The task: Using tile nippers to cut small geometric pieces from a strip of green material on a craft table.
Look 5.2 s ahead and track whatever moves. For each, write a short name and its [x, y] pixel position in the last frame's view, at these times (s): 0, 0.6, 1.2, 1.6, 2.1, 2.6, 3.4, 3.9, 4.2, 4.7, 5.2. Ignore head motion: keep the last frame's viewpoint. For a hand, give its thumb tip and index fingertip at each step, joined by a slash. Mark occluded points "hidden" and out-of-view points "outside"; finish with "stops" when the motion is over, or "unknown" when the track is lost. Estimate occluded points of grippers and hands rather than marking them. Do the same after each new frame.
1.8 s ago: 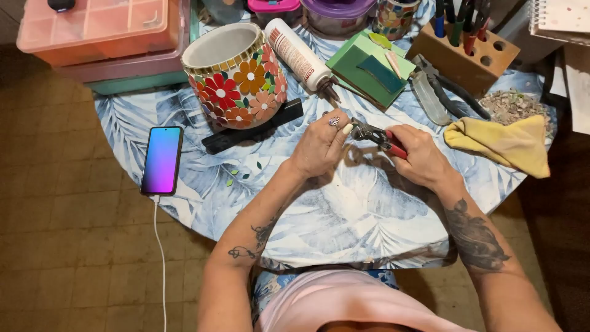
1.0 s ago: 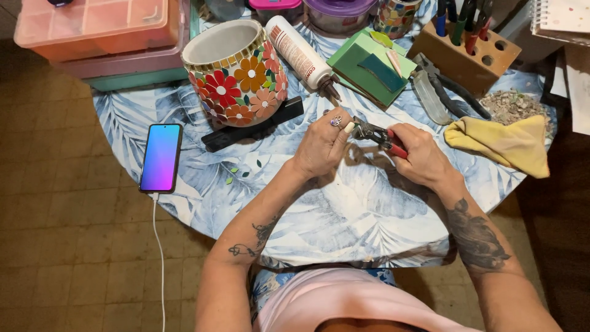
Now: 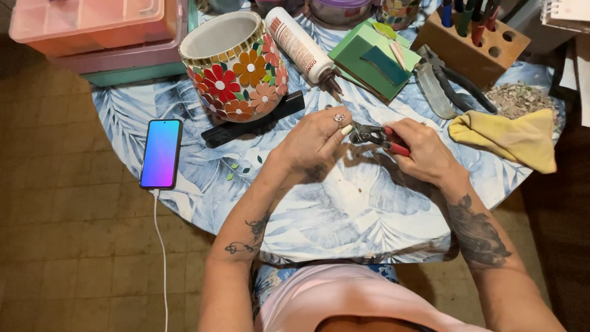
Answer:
red-handled tile nippers: [379, 137] [382, 133] [383, 133] [382, 133] [382, 133] [382, 135] [382, 133] [381, 134] [383, 133] [384, 134] [400, 120]
right hand: [391, 151]/[385, 129] [395, 147]/[388, 127] [395, 149]/[389, 130] [395, 146]/[389, 133] [395, 148]/[388, 125] [396, 150]/[389, 133] [397, 148]/[388, 128] [396, 149]/[387, 127] [396, 148]/[388, 129] [400, 149]/[392, 130] [403, 136]/[400, 125]

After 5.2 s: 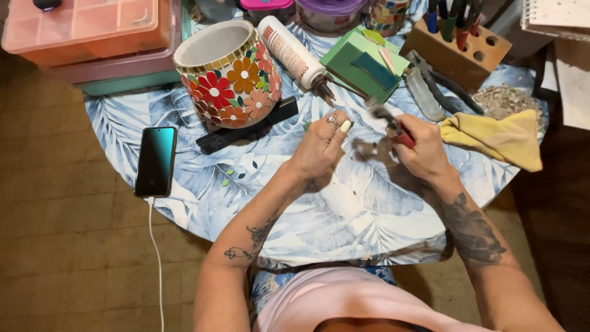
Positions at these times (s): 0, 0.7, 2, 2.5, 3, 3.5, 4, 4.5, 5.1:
red-handled tile nippers: [391, 124] [407, 123] [373, 136] [377, 138] [378, 137] [376, 141] [376, 140] [401, 108] [392, 120]
small green tile piece: [351, 124] [363, 133] hidden hidden hidden hidden hidden hidden hidden
left hand: [346, 122]/[343, 137] [360, 134]/[365, 149] [345, 121]/[333, 133] [337, 136]/[345, 133] [342, 131]/[336, 139] [336, 139]/[331, 141] [337, 138]/[333, 142] [331, 119]/[320, 135] [332, 116]/[319, 133]
right hand: [394, 140]/[392, 129] [374, 137]/[381, 129] [384, 150]/[378, 129] [393, 154]/[381, 139] [390, 150]/[382, 134] [391, 155]/[378, 135] [392, 155]/[380, 133] [389, 124]/[385, 123] [388, 133]/[390, 139]

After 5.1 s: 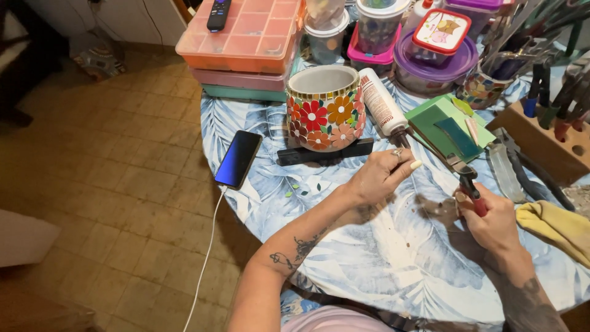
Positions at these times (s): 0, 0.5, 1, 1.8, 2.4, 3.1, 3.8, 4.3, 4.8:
red-handled tile nippers: [468, 185] [455, 187] [446, 190] [444, 193] [444, 194] [481, 198] [479, 199] [480, 197] [456, 186]
left hand: [418, 162]/[399, 175] [414, 158]/[400, 171] [418, 167]/[410, 176] [421, 169]/[411, 179] [420, 169]/[411, 182] [434, 179]/[433, 195] [438, 190]/[428, 206] [436, 190]/[427, 203] [419, 169]/[412, 182]
right hand: [460, 196]/[461, 203] [461, 210]/[455, 192] [453, 206]/[453, 187] [450, 208]/[453, 188] [456, 211]/[455, 202] [443, 200]/[454, 196] [442, 197]/[454, 194] [444, 199]/[451, 194] [460, 205]/[459, 197]

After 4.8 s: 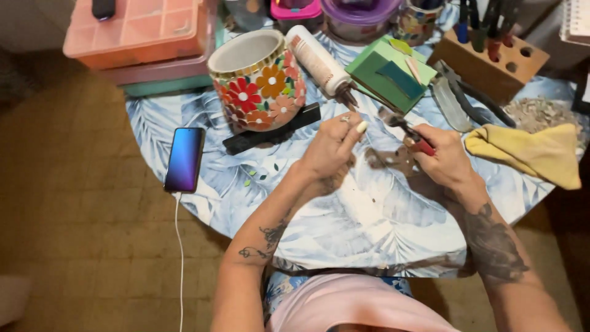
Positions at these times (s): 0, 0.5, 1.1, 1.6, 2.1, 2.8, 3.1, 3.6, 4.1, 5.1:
red-handled tile nippers: [406, 130] [396, 142] [393, 143] [393, 143] [394, 145] [392, 143] [393, 143] [395, 144] [393, 143] [442, 115]
left hand: [362, 125]/[359, 140] [364, 129]/[353, 141] [364, 128]/[356, 138] [365, 124]/[356, 137] [366, 125]/[357, 139] [365, 124]/[356, 139] [363, 122]/[355, 139] [363, 123]/[357, 142] [364, 123]/[356, 142] [377, 139]/[377, 132]
right hand: [413, 149]/[410, 141] [411, 157]/[402, 143] [405, 158]/[400, 142] [405, 160]/[401, 137] [407, 158]/[404, 147] [405, 157]/[398, 139] [405, 158]/[399, 141] [407, 156]/[401, 145] [407, 156]/[400, 140] [423, 132]/[412, 131]

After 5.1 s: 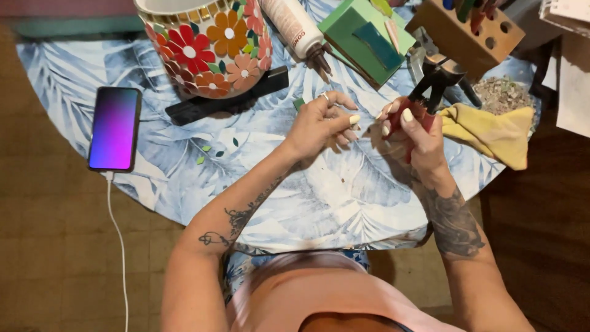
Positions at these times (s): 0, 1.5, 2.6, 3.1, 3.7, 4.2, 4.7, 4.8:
red-handled tile nippers: [426, 94] [396, 109] [396, 110] [391, 113] [392, 116] [395, 120] [395, 102] [389, 102]
left hand: [355, 117]/[354, 108] [351, 122]/[358, 110] [342, 118]/[360, 109] [348, 123]/[364, 110] [361, 127]/[363, 135] [361, 135]/[359, 148] [349, 109]/[345, 124] [341, 103]/[340, 117]
right hand: [404, 112]/[391, 109] [362, 124]/[375, 114] [366, 122]/[377, 111] [365, 125]/[374, 113] [360, 134]/[366, 119] [359, 141]/[368, 127] [373, 116]/[372, 117] [369, 119]/[369, 121]

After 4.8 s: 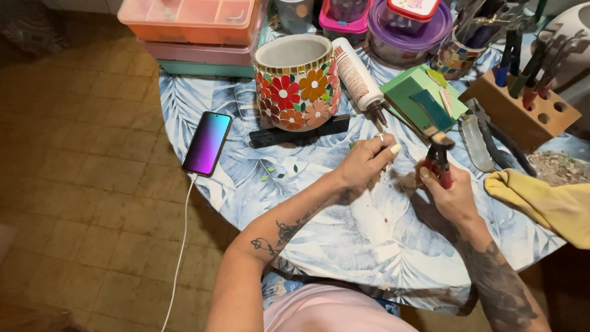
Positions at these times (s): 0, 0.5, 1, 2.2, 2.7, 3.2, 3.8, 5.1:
red-handled tile nippers: [438, 157] [418, 171] stops
right hand: [418, 169]/[417, 171] [432, 188]/[427, 169] [429, 190]/[424, 168] stops

